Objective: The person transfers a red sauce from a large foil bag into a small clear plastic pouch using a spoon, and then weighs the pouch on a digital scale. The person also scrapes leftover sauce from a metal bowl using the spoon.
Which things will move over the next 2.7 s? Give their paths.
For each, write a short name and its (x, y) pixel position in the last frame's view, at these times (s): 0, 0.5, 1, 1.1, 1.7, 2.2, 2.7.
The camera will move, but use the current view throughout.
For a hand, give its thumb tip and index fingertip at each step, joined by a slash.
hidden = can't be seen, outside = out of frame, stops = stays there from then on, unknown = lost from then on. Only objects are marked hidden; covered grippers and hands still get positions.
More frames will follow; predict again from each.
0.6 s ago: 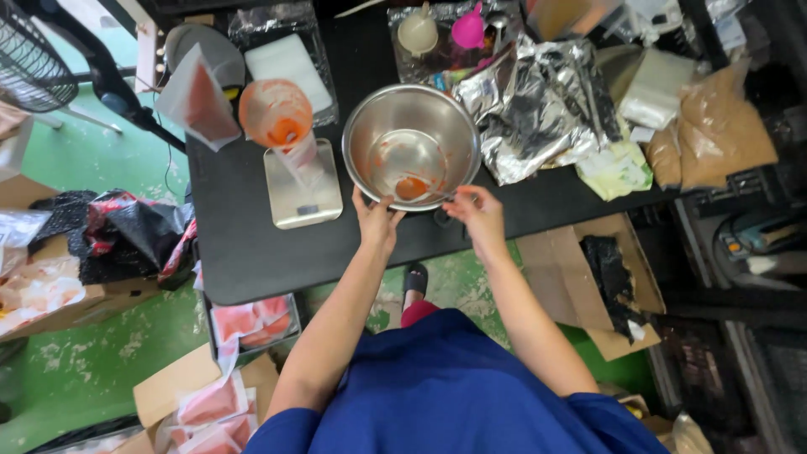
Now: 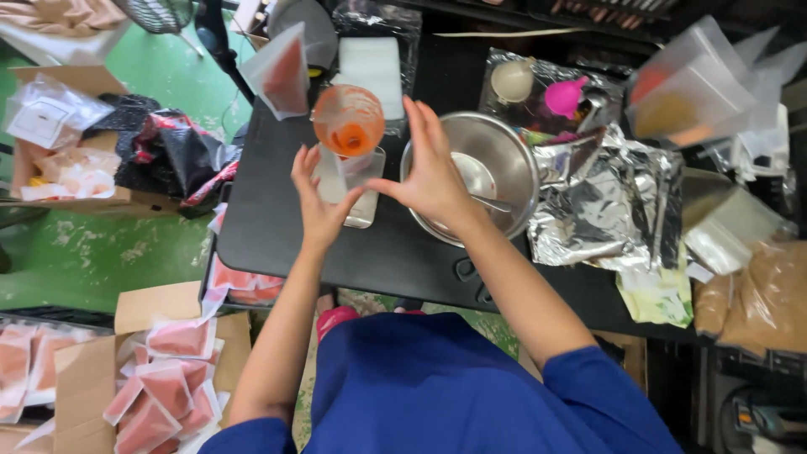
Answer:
orange-stained plastic funnel: (348, 121) (340, 130) (383, 115) (429, 129) (406, 173) (387, 211) hidden
small clear pouch of red sauce: (354, 169) (335, 171) (347, 139) (348, 142) (357, 158) (304, 185) (286, 156)
left hand: (360, 191)/(301, 150) (348, 197)/(350, 110) (349, 187)/(341, 90) (354, 187)/(330, 95) (343, 160)/(337, 161) (307, 151)/(297, 155) (278, 119)/(293, 135)
right hand: (368, 185)/(407, 101) (340, 177)/(337, 90) (358, 170)/(403, 77) (394, 169)/(459, 95) (352, 180)/(365, 102) (298, 139)/(302, 142) (308, 138)/(316, 143)

